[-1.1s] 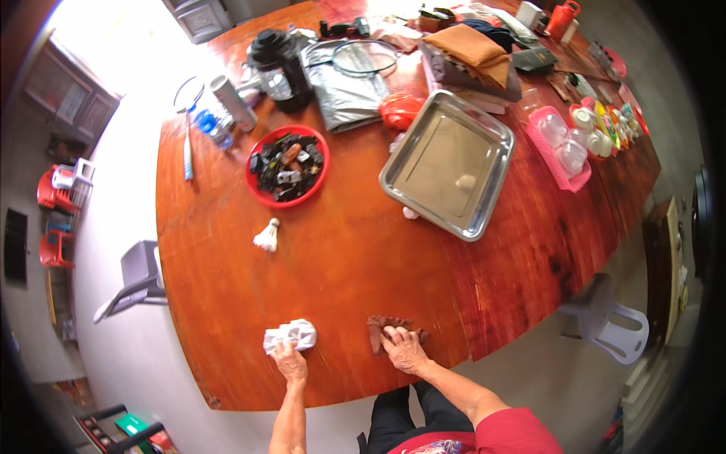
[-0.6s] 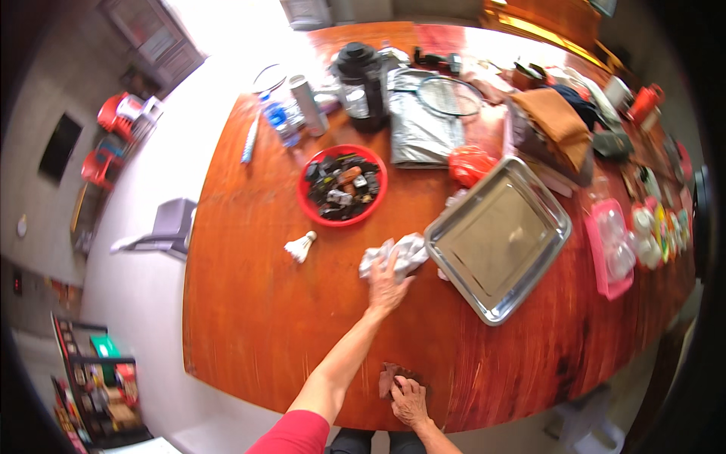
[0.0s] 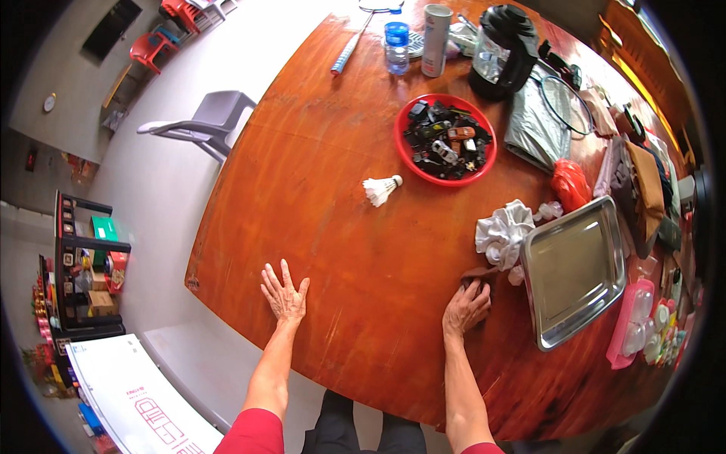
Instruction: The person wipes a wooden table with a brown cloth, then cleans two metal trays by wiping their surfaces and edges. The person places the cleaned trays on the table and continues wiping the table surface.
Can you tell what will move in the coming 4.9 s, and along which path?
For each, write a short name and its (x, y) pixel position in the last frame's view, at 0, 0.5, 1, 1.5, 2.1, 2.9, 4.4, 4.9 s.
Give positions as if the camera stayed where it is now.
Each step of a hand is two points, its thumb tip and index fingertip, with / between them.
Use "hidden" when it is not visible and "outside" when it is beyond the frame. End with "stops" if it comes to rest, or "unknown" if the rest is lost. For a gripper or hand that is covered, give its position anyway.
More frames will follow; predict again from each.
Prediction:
brown cloth: (476, 286) (376, 250) (343, 235) (323, 233) (302, 259) (337, 260) (253, 178) (204, 277)
left hand: (308, 280)/(285, 259) (310, 283)/(284, 266) (311, 284)/(287, 267) (310, 282)/(287, 265) (294, 290)/(275, 272) (280, 333)/(249, 307) (222, 279)/(206, 270) (198, 269)/(204, 266)
right hand: (462, 289)/(475, 279) (379, 266)/(379, 246) (337, 249)/(340, 226) (320, 248)/(316, 228) (305, 280)/(294, 261) (328, 268)/(334, 247) (251, 188)/(249, 170) (200, 287)/(195, 277)

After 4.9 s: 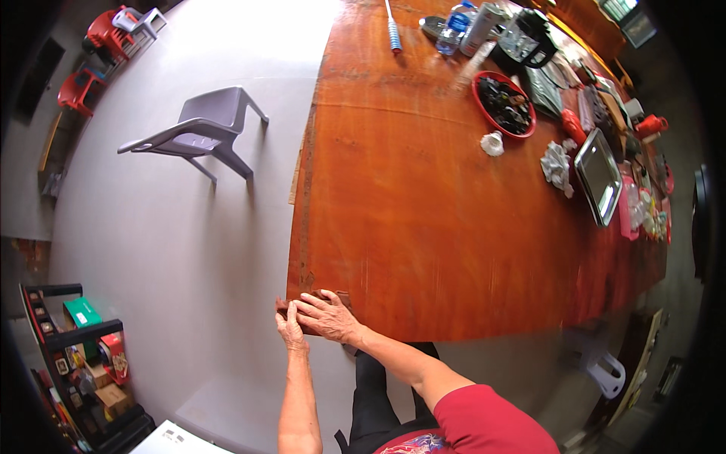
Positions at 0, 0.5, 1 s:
brown cloth: (311, 308) (423, 295) (468, 284)
left hand: (289, 303)/(283, 298) (301, 331)/(285, 323) (297, 362)/(294, 360)
right hand: (310, 322)/(298, 312) (418, 313)/(425, 292) (451, 291)/(467, 282)

